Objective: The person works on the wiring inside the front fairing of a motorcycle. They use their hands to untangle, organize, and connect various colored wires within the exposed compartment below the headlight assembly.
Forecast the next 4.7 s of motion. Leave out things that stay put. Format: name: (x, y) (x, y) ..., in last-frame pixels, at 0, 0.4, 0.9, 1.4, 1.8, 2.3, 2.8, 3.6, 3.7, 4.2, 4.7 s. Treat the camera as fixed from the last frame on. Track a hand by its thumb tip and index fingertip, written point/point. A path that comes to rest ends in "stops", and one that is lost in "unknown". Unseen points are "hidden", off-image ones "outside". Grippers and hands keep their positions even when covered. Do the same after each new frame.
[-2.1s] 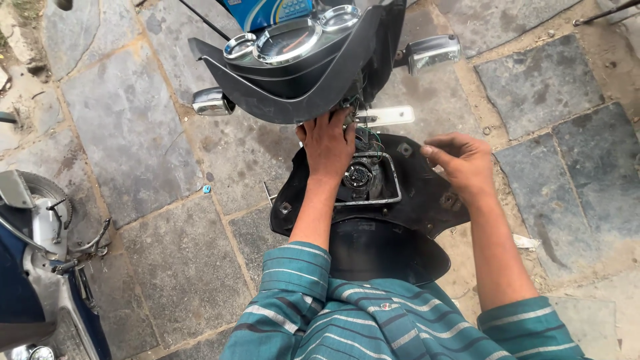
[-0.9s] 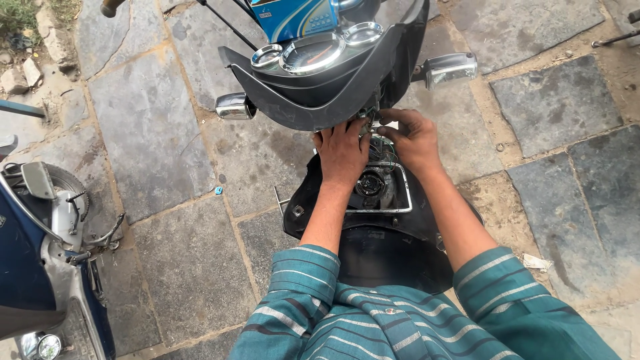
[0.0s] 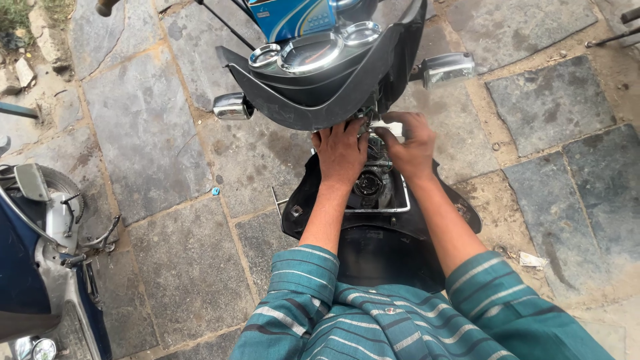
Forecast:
bundle of colored wires: (370, 136) (372, 135) (372, 138) (371, 137) (369, 137) (371, 138) (370, 138) (354, 142) stops
left hand: (367, 138)/(363, 121) (367, 139)/(363, 121) (366, 138)/(364, 120) (363, 140)/(364, 122) (363, 141)/(365, 125) (368, 143)/(369, 126) (359, 149)/(367, 124) (341, 161)/(337, 135) (333, 165)/(329, 140) (315, 166)/(314, 148) (321, 166)/(319, 150)
right hand: (379, 130)/(385, 117) (389, 112)/(390, 107) (528, 135)/(523, 108) (373, 135)/(378, 124) (376, 132)/(376, 127) (388, 129)/(390, 129) (447, 152)/(445, 142) (411, 173)/(410, 163) (408, 175)/(407, 165) stops

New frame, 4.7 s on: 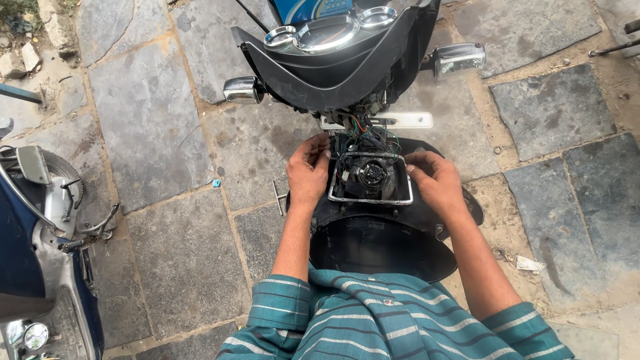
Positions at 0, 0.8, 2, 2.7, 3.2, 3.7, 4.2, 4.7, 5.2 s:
black headlight fairing assembly: (372, 203) (372, 204) (372, 204) (372, 204) (370, 207) (372, 203) (367, 197) (312, 192) (369, 215)
left hand: (326, 152)/(324, 135) (327, 127)/(326, 113) (322, 132)/(324, 130) (331, 136)/(328, 126) (335, 125)/(318, 111) (326, 216)/(319, 186) (284, 197)/(273, 169) (290, 187)/(293, 164) (275, 218)/(264, 190)
right hand: (410, 168)/(408, 160) (384, 96)/(385, 99) (377, 119)/(380, 119) (381, 114)/(384, 106) (351, 168)/(346, 145) (353, 206)/(360, 157) (415, 243)/(414, 223) (337, 252)/(334, 236) (426, 267)/(423, 251)

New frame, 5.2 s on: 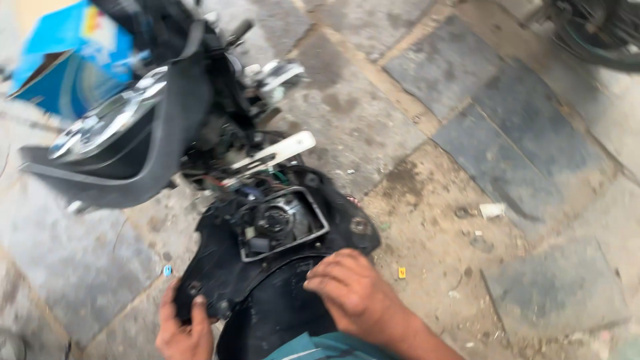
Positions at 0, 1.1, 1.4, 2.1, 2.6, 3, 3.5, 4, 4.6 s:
black headlight fairing assembly: (288, 248) (265, 255) stops
left hand: (200, 298)/(176, 278) (186, 314)/(171, 303) (186, 309)/(169, 300) (212, 259)/(181, 238) (234, 216)/(202, 190) (234, 214)/(197, 191) (201, 192)/(204, 185) (203, 189)/(200, 183) (200, 202)/(182, 181)
right hand: (324, 295)/(310, 284) (318, 219)/(314, 189) (307, 219)/(313, 189) (285, 215)/(279, 193) (257, 204)/(221, 181) (257, 197)/(239, 169) (228, 199)/(237, 173) (233, 190)/(236, 165) (225, 204)/(210, 168)

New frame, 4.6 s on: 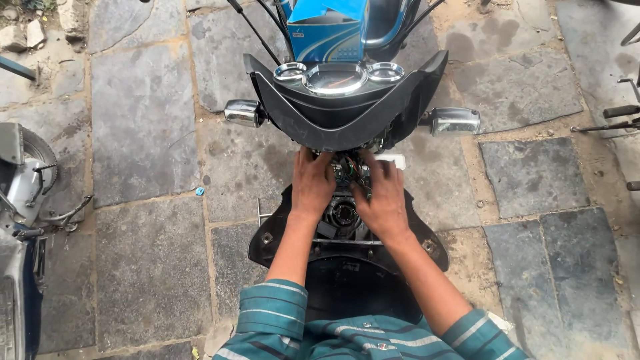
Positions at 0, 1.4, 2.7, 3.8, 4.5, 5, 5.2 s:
bundle of colored wires: (347, 168) (346, 169) (342, 169) (326, 165) (340, 166) (356, 165) (356, 168)
left hand: (325, 165)/(329, 140) (328, 168)/(336, 154) (320, 164)/(329, 156) (307, 156)/(314, 156) (328, 172)/(315, 143) (354, 147)/(348, 139) (350, 140)/(345, 133)
right hand: (356, 183)/(372, 149) (363, 164)/(373, 154) (368, 180)/(364, 154) (341, 174)/(340, 151) (351, 177)/(361, 160) (357, 195)/(354, 179) (383, 171)/(383, 151)

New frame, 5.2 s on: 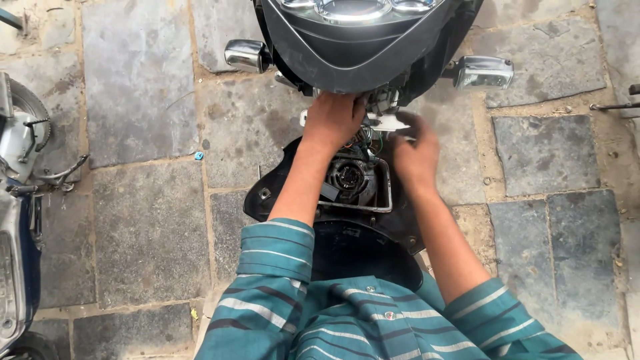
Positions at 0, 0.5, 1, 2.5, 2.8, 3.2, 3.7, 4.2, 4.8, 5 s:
left hand: (362, 100)/(357, 93) (358, 99)/(354, 89) (358, 99)/(354, 90) (340, 128)/(346, 103) (327, 128)/(341, 117) (323, 138)/(348, 113) (343, 139)/(345, 119) stops
right hand: (395, 137)/(396, 115) (373, 107)/(377, 94) (394, 100)/(394, 94) (376, 115)/(385, 116) (379, 119)/(387, 113) (384, 118)/(388, 112) (385, 116)/(389, 114) (380, 114)/(382, 108) (375, 123)/(380, 119) (385, 111)/(386, 108)

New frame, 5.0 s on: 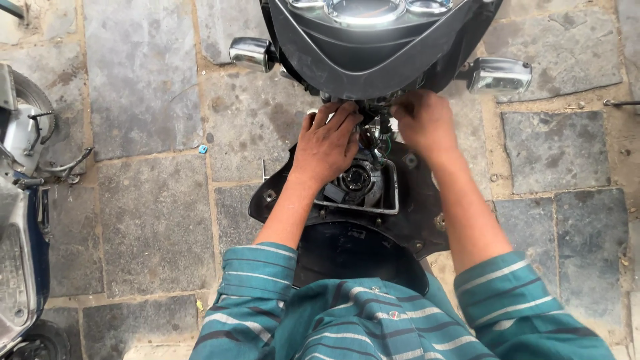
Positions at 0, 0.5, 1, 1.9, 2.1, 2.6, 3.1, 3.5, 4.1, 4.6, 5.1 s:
left hand: (353, 137)/(357, 115) (353, 137)/(357, 117) (352, 138)/(356, 117) (368, 140)/(369, 133) (365, 142)/(369, 137) (368, 135)/(368, 129) (342, 96)/(341, 88) (365, 138)/(367, 131) (363, 170)/(377, 149) (368, 155)/(376, 128) (379, 129)/(367, 114)
right hand: (397, 105)/(399, 102) (400, 121)/(398, 116) (408, 94)/(404, 97) (392, 135)/(392, 124) (385, 144)/(386, 130) (397, 130)/(403, 114) (389, 133)/(392, 109) (404, 119)/(404, 109) (382, 123)/(386, 120) (402, 132)/(406, 120) (373, 147)/(379, 139)

